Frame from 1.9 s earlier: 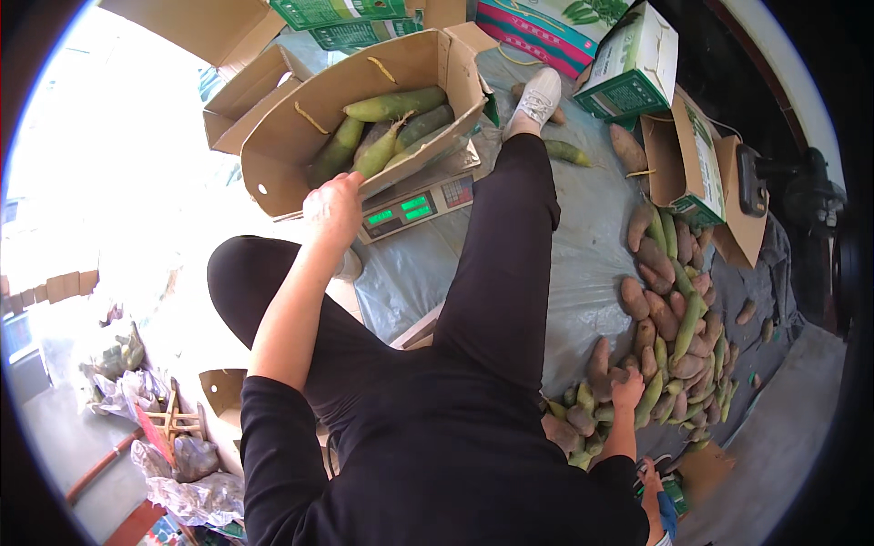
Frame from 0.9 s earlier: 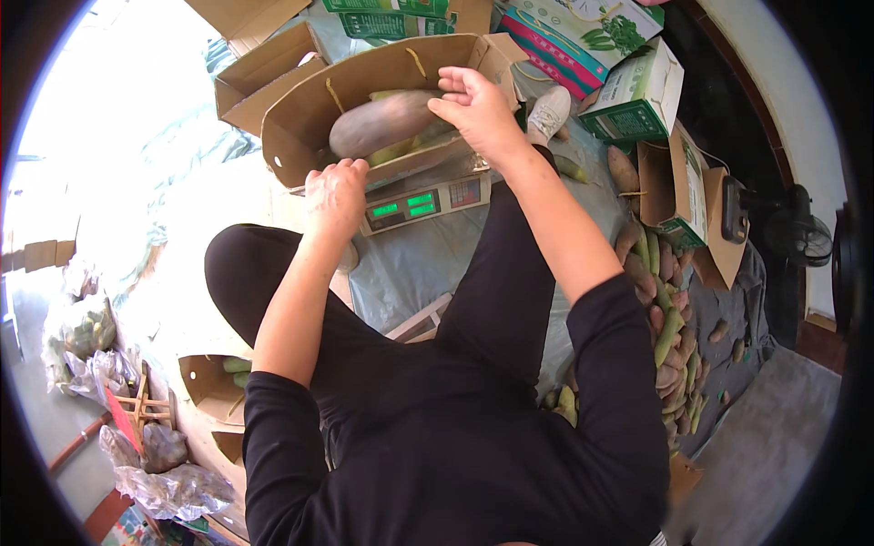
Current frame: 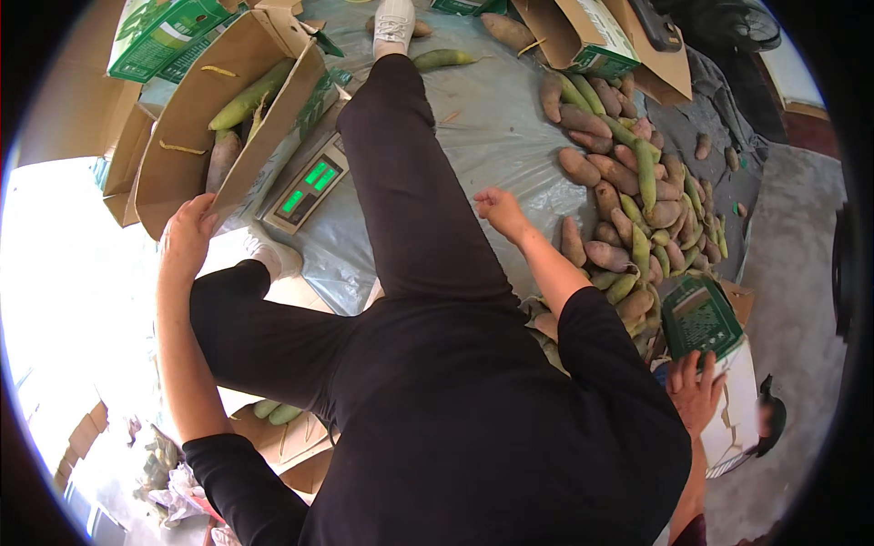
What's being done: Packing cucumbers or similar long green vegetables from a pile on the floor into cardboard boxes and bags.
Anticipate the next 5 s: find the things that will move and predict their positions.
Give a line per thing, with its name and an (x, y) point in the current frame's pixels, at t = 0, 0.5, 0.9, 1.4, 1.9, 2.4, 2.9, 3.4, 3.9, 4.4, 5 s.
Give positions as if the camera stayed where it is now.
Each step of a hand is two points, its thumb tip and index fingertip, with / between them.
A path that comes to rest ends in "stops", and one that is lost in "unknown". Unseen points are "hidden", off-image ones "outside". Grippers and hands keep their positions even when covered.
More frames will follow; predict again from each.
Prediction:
open cardboard box with yellow rope handles: (235, 126) (229, 135) (231, 130) (238, 128) (226, 133) (230, 123) (217, 132) (228, 135) (225, 126) (218, 129) (219, 134)
plump light green radish: hidden hidden hidden hidden hidden hidden hidden hidden (540, 113) outside (283, 113)
right hand: (476, 205)/(474, 199) (470, 207)/(468, 200) (468, 215)/(467, 210) (466, 216)/(464, 212) (566, 192)/(566, 186) (550, 236)/(553, 232) (622, 282)/(623, 279) (601, 246)/(599, 247) (582, 105)/(571, 99) unknown

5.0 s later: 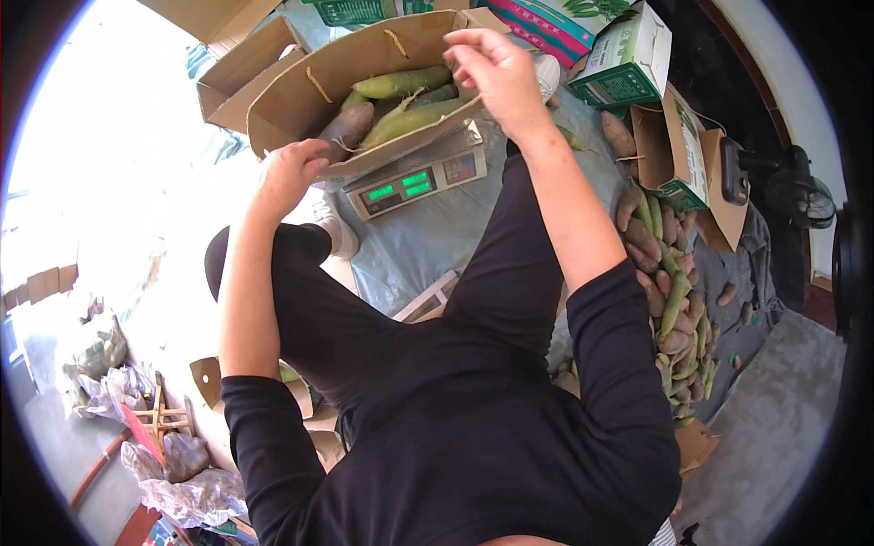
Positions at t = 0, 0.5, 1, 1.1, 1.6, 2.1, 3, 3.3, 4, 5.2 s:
open cardboard box with yellow rope handles: (371, 98) (374, 95) (371, 96) (368, 98) (363, 100) (358, 104) (393, 89) (387, 91) (361, 97) (329, 119)
left hand: (321, 164)/(323, 149) (308, 150)/(310, 137) (267, 126)/(266, 112) (256, 127)/(254, 113) (250, 127)/(247, 114) (226, 142)/(217, 129) (321, 392)/(319, 394) (296, 380)/(295, 380) (260, 142)/(259, 137) (244, 170)/(254, 178)
right hand: (454, 51)/(445, 41) (523, 57)/(516, 47) (516, 39)/(512, 35) (511, 40)/(509, 37) (492, 53)/(493, 49) (497, 56)/(499, 47) (500, 57)/(502, 44) unknown

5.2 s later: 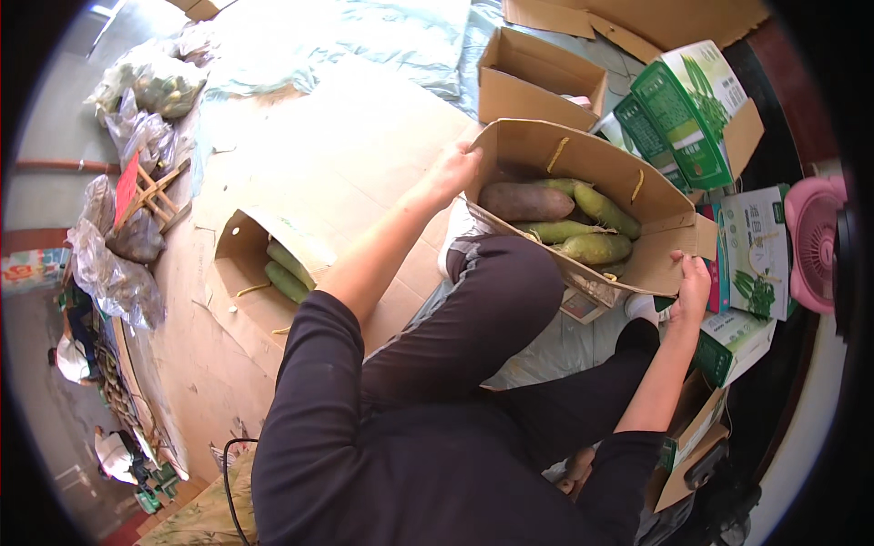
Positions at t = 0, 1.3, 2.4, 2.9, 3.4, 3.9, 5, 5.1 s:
open cardboard box with yellow rope handles: (580, 207) (334, 176) (329, 234) (328, 215) stops
open cardboard box with yellow rope handles: hidden hidden (655, 437) (645, 446) (633, 438) (731, 382) (640, 263) (641, 264)
left hand: (482, 150)/(478, 163) (346, 211)/(338, 185) (303, 273)/(308, 274) (322, 234)/(333, 220) (534, 221)/(555, 210) (629, 291)/(658, 288) (565, 270)/(600, 250) (565, 269)/(602, 253)
right hand: (688, 253)/(679, 250) (535, 220)/(531, 210) (567, 290)/(566, 275) (671, 404)/(699, 401) (637, 452)/(643, 453) (710, 413)/(719, 408) (700, 368)/(704, 359) (684, 373)/(687, 366)

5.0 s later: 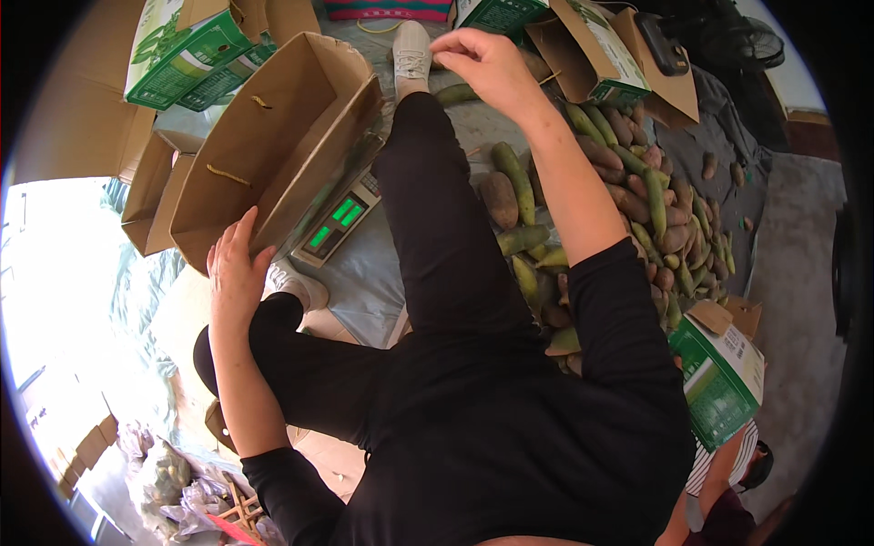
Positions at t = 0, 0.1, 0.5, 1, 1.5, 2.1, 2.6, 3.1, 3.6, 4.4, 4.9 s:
thick brown radish: (498, 199) (498, 199) (498, 199) (498, 192) (486, 190) (496, 157) (327, 44) (248, 208) (310, 175) stops
long green radish: (515, 177) (515, 177) (515, 177) (515, 177) (515, 177) (515, 177) (515, 177) (515, 177) (515, 177) (497, 178) (492, 180)
left hand: (266, 252)/(252, 210) (267, 250)/(255, 207) (266, 249)/(264, 219) (255, 244)/(254, 224) (260, 243)/(259, 224) (266, 241)/(267, 227) (268, 249)/(268, 232) (261, 248)/(267, 230) (266, 250)/(267, 231) (262, 246)/(264, 233) (265, 242)/(270, 229)
right hand: (442, 57)/(434, 49) (460, 76)/(453, 68) (487, 180)/(487, 171) (497, 194)/(512, 170) (481, 215)/(500, 181) (491, 178)/(513, 149) (342, 96)/(335, 2) (269, 223)/(248, 185) (404, 55)/(401, 39) (500, 197)/(516, 170) (490, 199)/(503, 178)

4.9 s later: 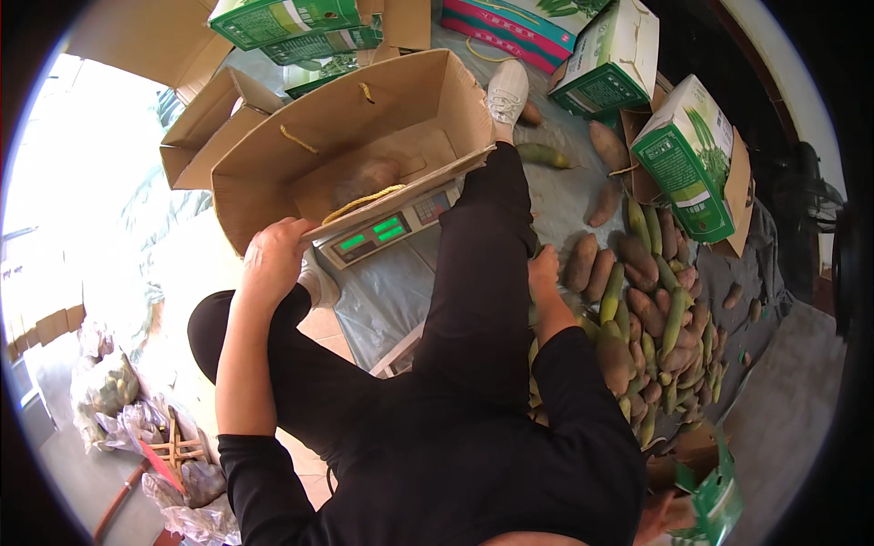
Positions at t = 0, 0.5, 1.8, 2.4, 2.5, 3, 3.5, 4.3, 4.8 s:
long green radish: (533, 246) (566, 148) (372, 146) stops
oval brown radish: hidden (553, 329) (553, 329) (546, 312) (542, 312) (541, 309) (576, 238) (421, 142) (421, 142)
left hand: (302, 242)/(312, 229) (302, 245)/(315, 231) (304, 239)/(308, 216) (293, 237)/(297, 216) (298, 239)/(302, 218) (305, 240)/(312, 226) (305, 244)/(314, 233) (303, 241)/(311, 225) (301, 243)/(305, 222)
right hand: (525, 263)/(544, 248) (555, 176)/(582, 146) (569, 174)/(576, 157) (557, 303)/(574, 295) (551, 302)/(572, 295) (528, 312)/(549, 294) (575, 250)/(604, 226) (456, 97)/(479, 61) (535, 238)/(545, 228)

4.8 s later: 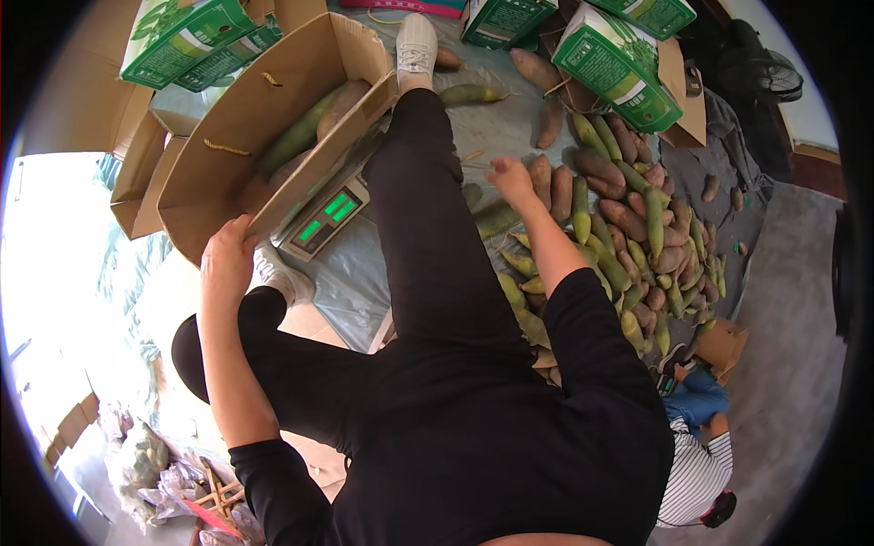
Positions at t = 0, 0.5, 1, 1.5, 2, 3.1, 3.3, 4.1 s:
open cardboard box with yellow rope handles: (277, 136) (275, 134) (271, 138) (271, 138) (257, 149) (260, 152) (262, 151) (273, 149)
green radish with root tail: (471, 195) (480, 169) (492, 133) (507, 84) (208, 87) (240, 177) (250, 174) (250, 174)
left hand: (252, 240)/(250, 219) (254, 242)/(255, 227) (259, 239)/(258, 230) (262, 239)/(258, 227) (253, 243)/(257, 234) (250, 245)/(252, 237) (256, 241)/(253, 226) (252, 241)/(248, 220)
right hand: (488, 175)/(495, 163) (459, 201)/(489, 189) (479, 198)/(506, 178) (530, 91)/(573, 58) (259, 86)/outside (252, 162)/(233, 148) (280, 95)/(266, 74) (512, 215)/(519, 220)

